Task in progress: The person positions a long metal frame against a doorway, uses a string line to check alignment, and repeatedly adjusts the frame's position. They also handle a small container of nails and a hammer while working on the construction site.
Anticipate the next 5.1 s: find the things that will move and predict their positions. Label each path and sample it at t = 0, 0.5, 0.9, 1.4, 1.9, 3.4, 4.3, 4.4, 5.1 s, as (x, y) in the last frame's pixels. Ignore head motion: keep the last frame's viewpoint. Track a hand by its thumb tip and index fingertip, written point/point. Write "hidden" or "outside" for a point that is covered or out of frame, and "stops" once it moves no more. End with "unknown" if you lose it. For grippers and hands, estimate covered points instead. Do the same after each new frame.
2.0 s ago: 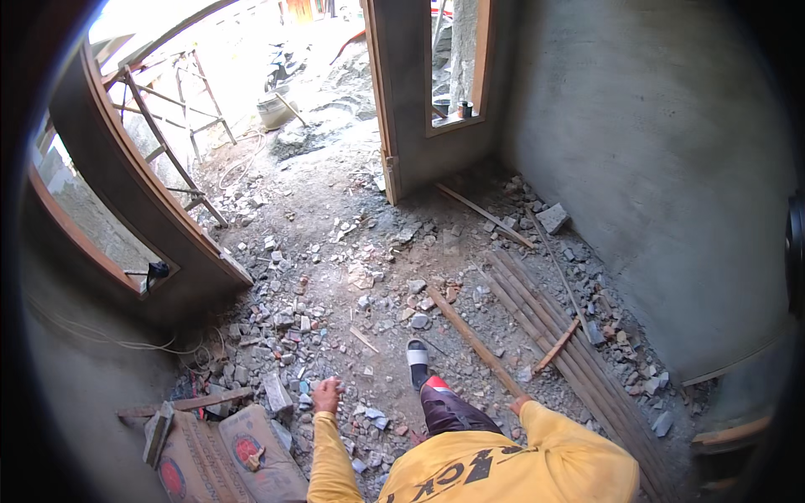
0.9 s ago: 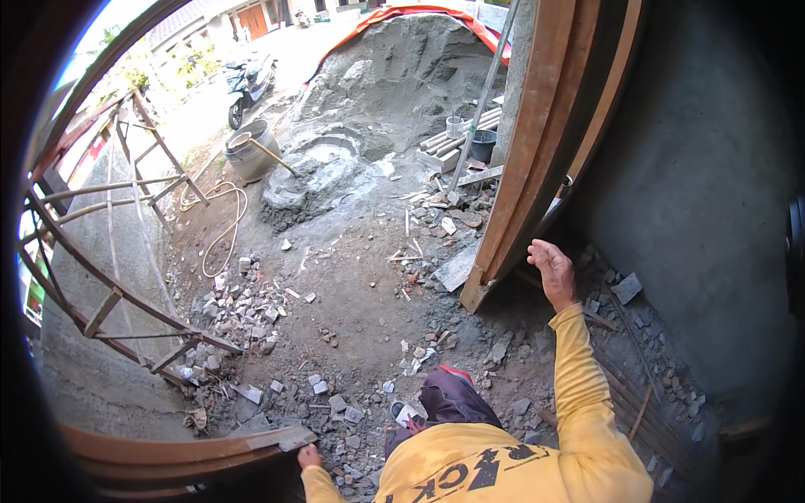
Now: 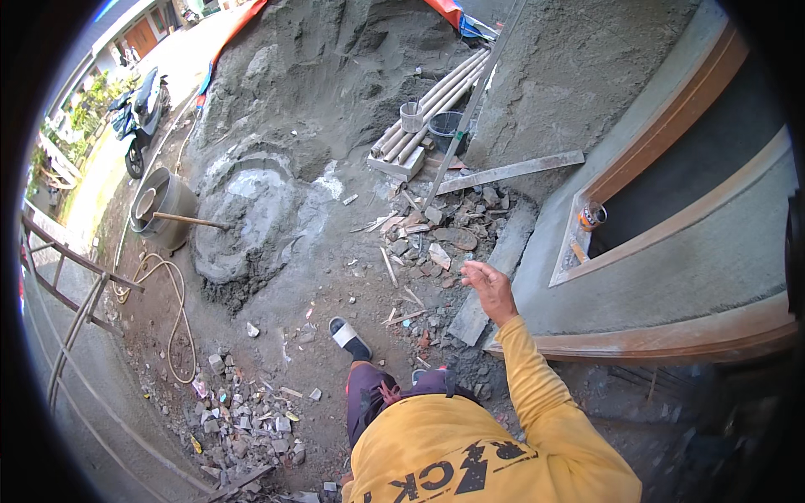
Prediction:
left hand: (347, 461)/(351, 465) (250, 263)/(252, 270) (273, 205)/(273, 212) (278, 177)/(275, 182) (325, 65)/(324, 70) (449, 28)/(444, 31) (464, 24)/(459, 27) (472, 19)/(468, 23) (485, 26)/(481, 29)
right hand: (471, 269)/(465, 265) (449, 159)/(454, 163) (492, 81)/(512, 88) (513, 43)/(540, 56) (519, 44)/(534, 58) (508, 17)/(510, 22) (524, 18)/(525, 22) (519, 16)/(520, 20) (511, 35)/(512, 40)

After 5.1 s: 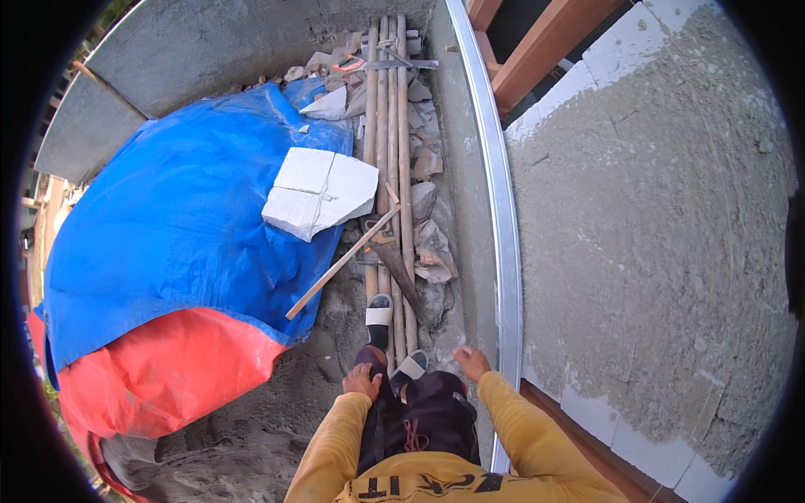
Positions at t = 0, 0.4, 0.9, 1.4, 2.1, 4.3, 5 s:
rusty hand saw with wooden handle: (391, 260) (386, 255) (388, 253) (420, 287) (470, 433) (520, 452) (511, 439)
left hand: (381, 376)/(370, 365) (356, 383)/(342, 371) (359, 384)/(347, 372) (372, 385)/(363, 374) (463, 426)/(466, 406) (397, 373)/(398, 366) (412, 386)/(404, 378)
right hand: (454, 351)/(457, 350) (417, 307)/(431, 306) (408, 309)/(411, 316) (431, 344)/(437, 350) outside (525, 468)/(528, 470) (520, 466)/(525, 461)

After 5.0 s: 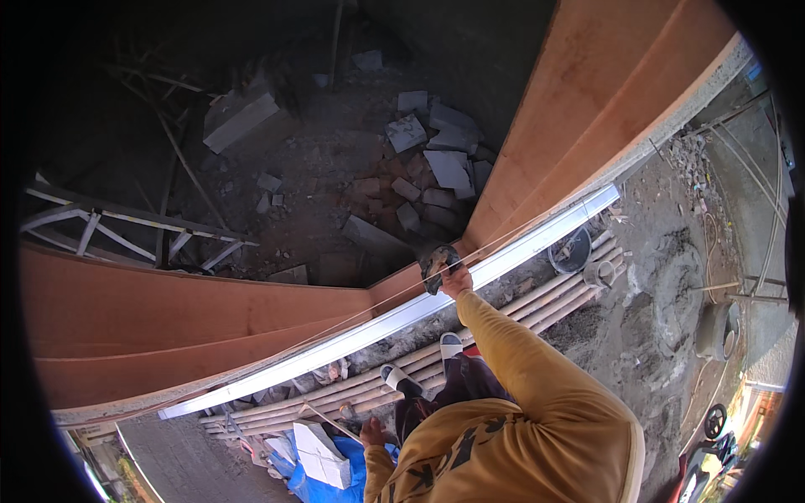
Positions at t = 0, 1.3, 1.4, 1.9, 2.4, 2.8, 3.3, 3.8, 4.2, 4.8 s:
rusty hand saw with wooden handle: (436, 267) (529, 360) (555, 366) (630, 304) (601, 243) (592, 201) (597, 219) stops
left hand: (375, 420)/(377, 420) (351, 378)/(348, 376) (366, 370)/(362, 368) (425, 316)/(423, 313) (474, 292)/(467, 292) (513, 338)/(504, 339) (549, 296)/(543, 290) (781, 279)/(765, 312) unknown
right hand: (449, 262)/(446, 253) (614, 445)/(613, 426) (637, 447)/(639, 427) (670, 334)/(665, 337) (634, 243)/(638, 248) (623, 199)/(626, 201) (606, 298)/(605, 299) (597, 314)/(597, 316) (555, 333)/(556, 335) (566, 290)/(565, 288)

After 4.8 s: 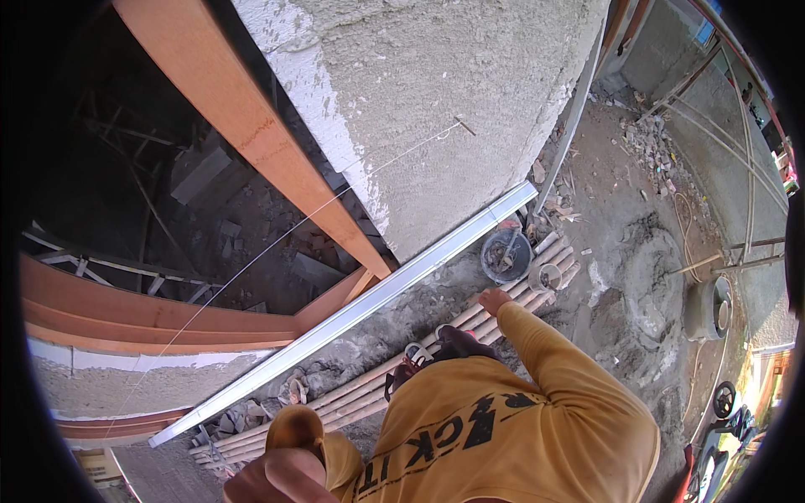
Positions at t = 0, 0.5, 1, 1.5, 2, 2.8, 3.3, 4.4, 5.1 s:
long-handled metal pincers: (548, 278) (548, 278) (548, 278) (548, 278) (548, 278) (548, 278) (548, 278) (560, 286) (347, 360)
left hand: outside (356, 383)/(357, 386) (325, 418)/(332, 418) (274, 428)/(283, 430) (308, 372)/(310, 374) (360, 346)/(356, 355) (417, 346)/(407, 355) (440, 344)/(434, 351) (310, 378)/(317, 354)
right hand: (479, 302)/(480, 301) (519, 320)/(516, 312) (390, 312)/(395, 309) (362, 353)/(371, 349) (479, 384)/(482, 380) (537, 309)/(535, 314) (533, 291)/(534, 300) (566, 302)/(564, 311) (391, 351)/(398, 361)

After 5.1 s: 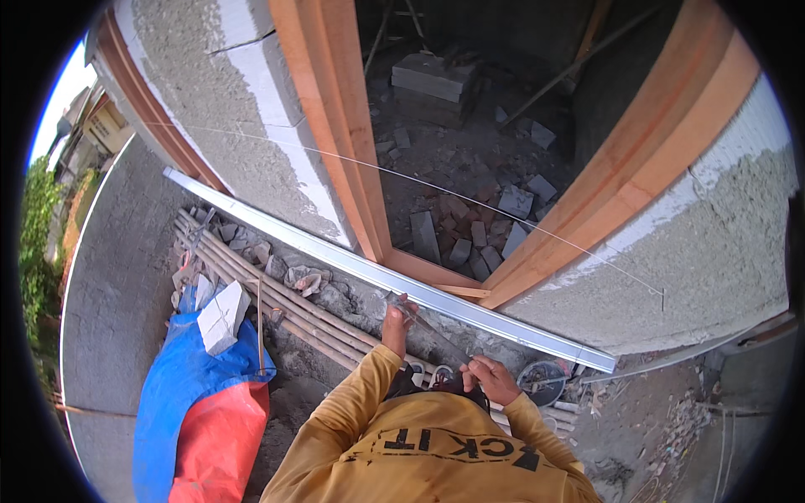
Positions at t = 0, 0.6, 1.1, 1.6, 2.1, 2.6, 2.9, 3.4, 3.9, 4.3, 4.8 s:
long-handled metal pincers: (428, 328) (277, 335) (201, 322) (165, 283) (176, 213) (171, 185) (174, 173) (206, 169) (219, 179) stops
left hand: (390, 306)/(406, 296) (260, 319)/(268, 322) (182, 319)/(191, 317) (151, 286)/(158, 283) (166, 209)/(173, 208) (168, 179)/(174, 180) (168, 172)/(174, 176) (178, 224)/(181, 230) (189, 228)/(189, 230) (187, 207)/(187, 204) (212, 176)/(217, 170)
right hand: (473, 363)/(463, 373) (355, 300)/(360, 296) (262, 263)/(271, 262) (197, 231)/(208, 231) (182, 212)/(193, 205) (167, 189)/(177, 183) (172, 180)/(183, 174) (204, 174)/(214, 167) (221, 183)/(226, 175) (207, 155)/(212, 153) (244, 105)/(250, 99)

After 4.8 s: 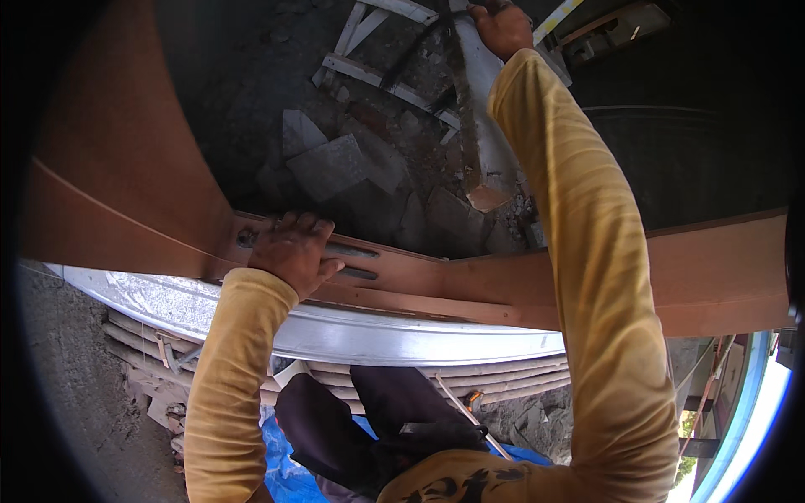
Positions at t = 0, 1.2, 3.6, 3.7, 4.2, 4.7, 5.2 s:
bundle of black tie wire: (425, 35) (404, 56) hidden hidden (438, 97) (428, 114) (437, 117)
left hand: (337, 262)/(324, 226) (340, 296)/(334, 241) (329, 279)/(326, 228) (329, 280)/(330, 228) (341, 281)/(335, 232) (364, 264)/(343, 221) (393, 316)/(368, 288)
right hand: (472, 9)/(485, 4) (478, 42)/(490, 41) (489, 67)/(491, 67) (494, 71)/(495, 70) (481, 109)/(484, 72) (449, 85)/(453, 90) (469, 74)/(469, 79)

